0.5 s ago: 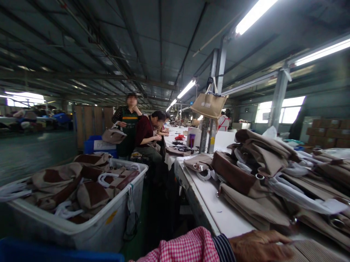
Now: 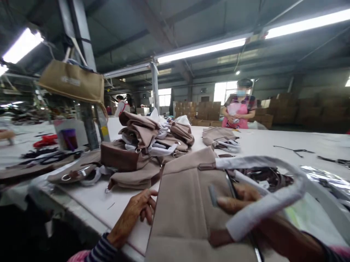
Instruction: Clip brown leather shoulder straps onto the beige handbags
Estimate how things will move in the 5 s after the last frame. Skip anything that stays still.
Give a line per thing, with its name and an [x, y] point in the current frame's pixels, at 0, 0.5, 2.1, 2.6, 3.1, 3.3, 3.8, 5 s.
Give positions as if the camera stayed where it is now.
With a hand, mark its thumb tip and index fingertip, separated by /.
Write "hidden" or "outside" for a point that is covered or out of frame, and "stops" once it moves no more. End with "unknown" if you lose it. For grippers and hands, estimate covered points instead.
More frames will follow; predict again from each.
beige handbag with wrapped handles: [139, 129] [139, 129] [145, 125] [170, 208] [174, 252] outside [176, 231] [181, 241]
left hand: [152, 190]/[159, 196] [159, 200]/[160, 208] [201, 199]/[199, 181] unknown

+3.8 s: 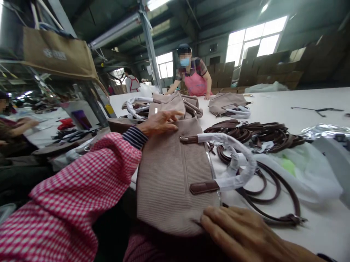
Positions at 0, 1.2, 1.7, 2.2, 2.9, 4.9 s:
beige handbag with wrapped handles: [175, 178] [180, 184] [179, 186] [173, 183] [176, 187] [185, 200]
left hand: [179, 131]/[184, 119] [179, 144]/[176, 161] [169, 140]/[171, 163] [201, 168]/[196, 179] [187, 155]/[185, 174] [224, 155]/[220, 152]
right hand: [228, 244]/[202, 226] [219, 164]/[214, 168] [206, 210]/[210, 216] [223, 221]/[219, 225] [220, 189]/[225, 199] [241, 165]/[239, 170]

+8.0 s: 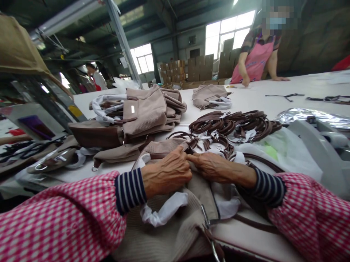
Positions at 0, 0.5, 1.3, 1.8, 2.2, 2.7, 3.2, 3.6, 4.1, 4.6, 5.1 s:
beige handbag with wrapped handles: [175, 207] [168, 199] [166, 197] [167, 195] [165, 196] [167, 195] [167, 193] [167, 189] [164, 185] [164, 178] [163, 177]
right hand: [199, 166]/[188, 163] [197, 168]/[192, 165] [197, 167]/[194, 166] [189, 153]/[189, 155] [184, 154]/[187, 157] [186, 177]/[190, 179] [188, 173]/[187, 174] [190, 174]/[188, 177] [254, 145]/[250, 146] [279, 151]/[270, 153] [276, 153]/[278, 154]

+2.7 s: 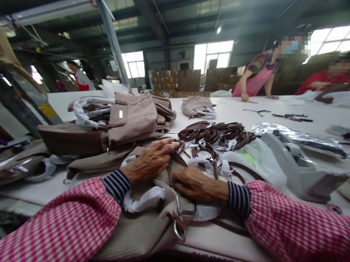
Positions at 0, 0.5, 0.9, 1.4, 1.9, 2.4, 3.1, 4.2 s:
beige handbag with wrapped handles: [153, 207] [154, 205] [154, 202] [151, 197] [150, 189] [149, 187] [149, 189] [148, 207]
small green tag: hidden hidden hidden hidden hidden hidden [250, 158] [172, 174]
left hand: [167, 162]/[169, 163] [172, 180]/[171, 180] [170, 182]/[168, 185] [168, 179]/[167, 181] [165, 178]/[163, 180] [165, 178]/[163, 180] [165, 177]/[164, 181] [168, 177]/[165, 180]
right hand: [174, 187]/[178, 189] [176, 183]/[175, 184] [178, 184]/[176, 186] [235, 154]/[232, 155] [254, 160]/[248, 162] [252, 161]/[254, 162] [250, 151]/[255, 157] [176, 169]/[175, 175]

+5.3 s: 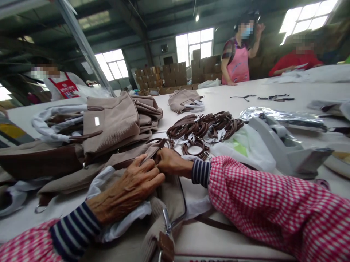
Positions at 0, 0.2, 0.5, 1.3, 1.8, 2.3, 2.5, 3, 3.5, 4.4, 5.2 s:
beige handbag with wrapped handles: [139, 211] [145, 204] [142, 216] [139, 205] [139, 208] [137, 203] [134, 202] [135, 202] [136, 204] stops
left hand: [155, 180]/[159, 186] [157, 181]/[164, 185] [155, 179]/[156, 185] [152, 182]/[158, 196] [158, 182]/[159, 195] [160, 181]/[158, 190] [160, 181]/[159, 189] [161, 181]/[158, 189] stops
right hand: [157, 168]/[158, 168] [155, 167]/[156, 164] [163, 172]/[158, 176] [174, 182]/[160, 182] [222, 138]/[214, 138] [211, 136]/[208, 139] [225, 138]/[223, 142] [226, 144]/[221, 144] [230, 151]/[224, 151] [227, 148]/[237, 152] [245, 148]/[254, 155]

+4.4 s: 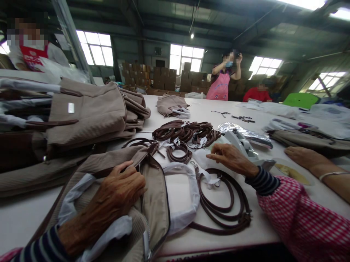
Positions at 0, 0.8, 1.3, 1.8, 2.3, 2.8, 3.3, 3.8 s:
beige handbag with wrapped handles: [112, 207] [111, 209] [114, 224] [116, 230] stops
right hand: [208, 154]/[215, 158] [222, 155]/[227, 162] [155, 182]/[152, 181] [154, 202]/[160, 204] [150, 199]/[154, 202] [150, 200]/[156, 200] [149, 201]/[156, 200] [149, 203]/[156, 202]

